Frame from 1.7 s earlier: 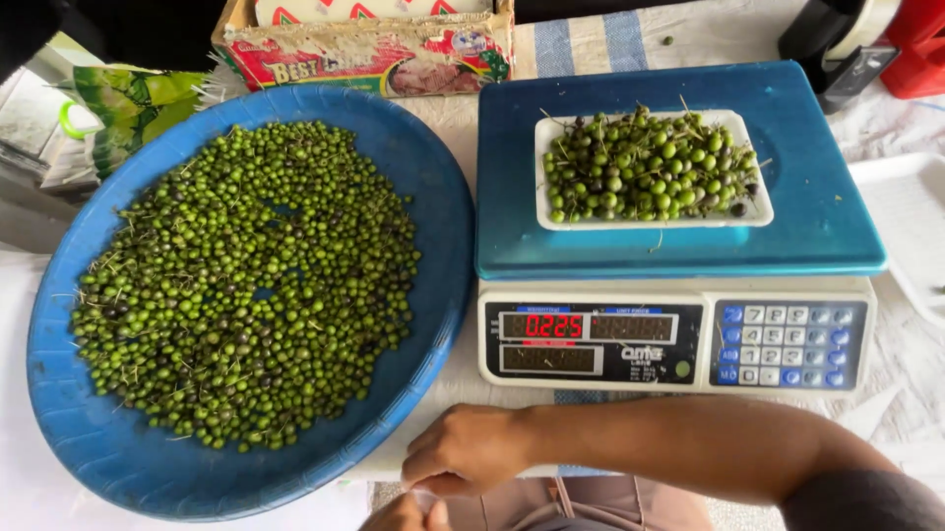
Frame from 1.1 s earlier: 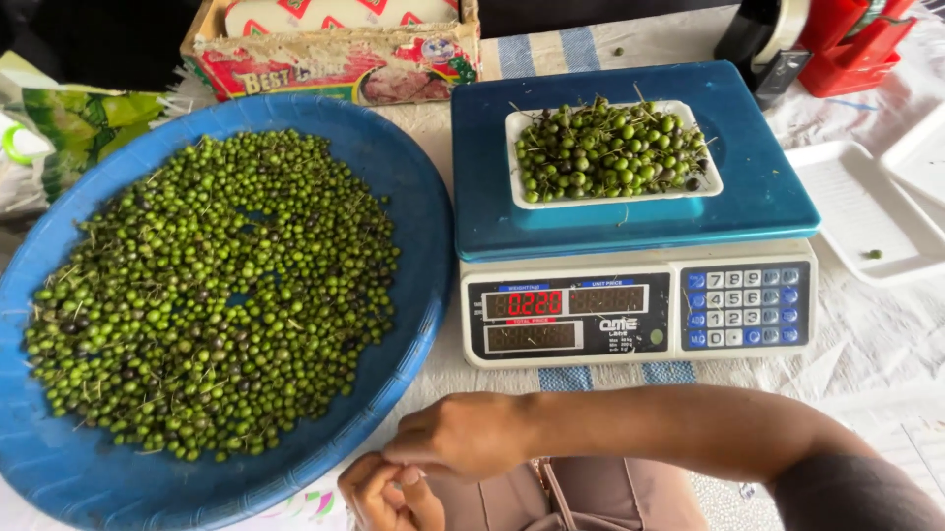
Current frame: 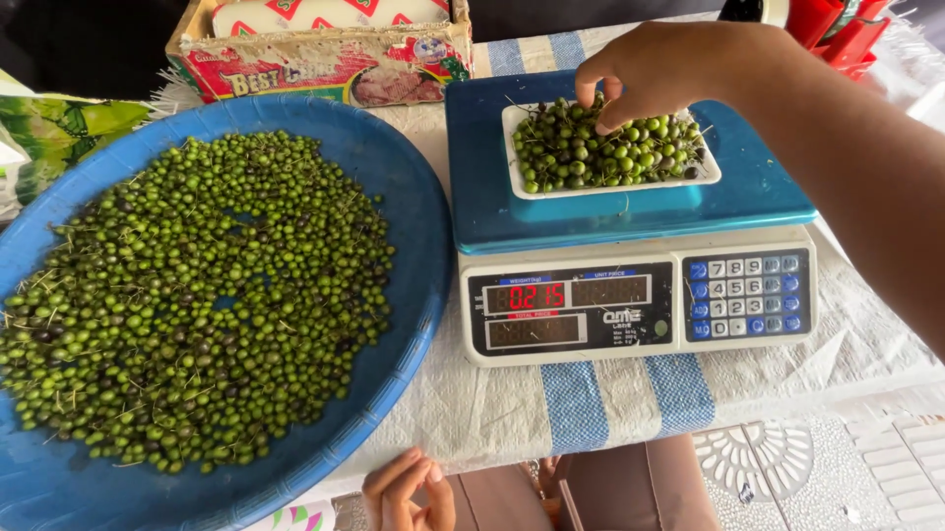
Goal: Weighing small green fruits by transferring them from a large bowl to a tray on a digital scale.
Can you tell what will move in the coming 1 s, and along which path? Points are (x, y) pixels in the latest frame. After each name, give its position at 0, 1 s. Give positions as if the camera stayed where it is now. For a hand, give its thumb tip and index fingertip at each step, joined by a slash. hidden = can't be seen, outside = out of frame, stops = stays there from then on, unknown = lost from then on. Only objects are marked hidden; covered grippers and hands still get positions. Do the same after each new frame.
right hand: (598, 133)/(587, 106) (613, 125)/(600, 124)

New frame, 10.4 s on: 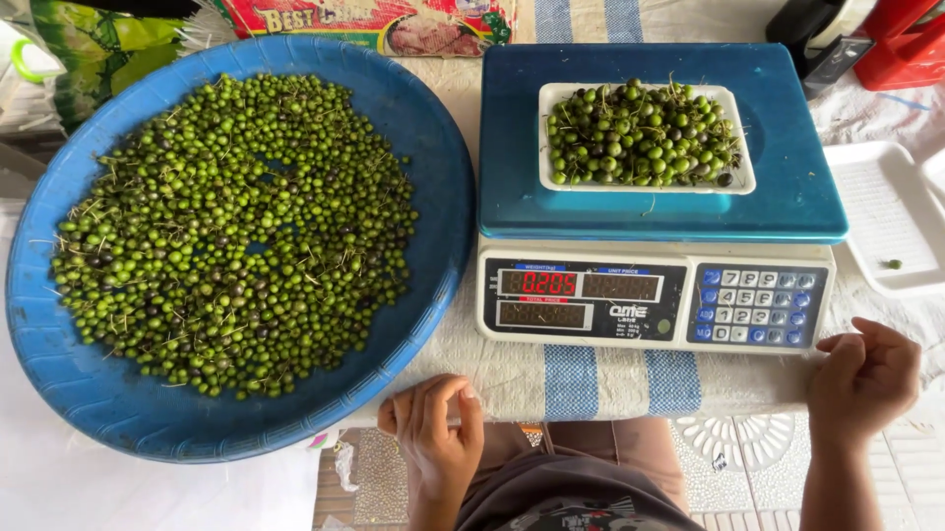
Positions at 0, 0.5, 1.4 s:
white foam tray of green fruits: (644, 139) (644, 139) (664, 120)
left hand: (462, 386)/(468, 385) (507, 181)/(515, 176) (553, 118)/(555, 113)
right hand: (861, 345)/(861, 328) (851, 349)/(834, 330) (849, 355)/(828, 340)

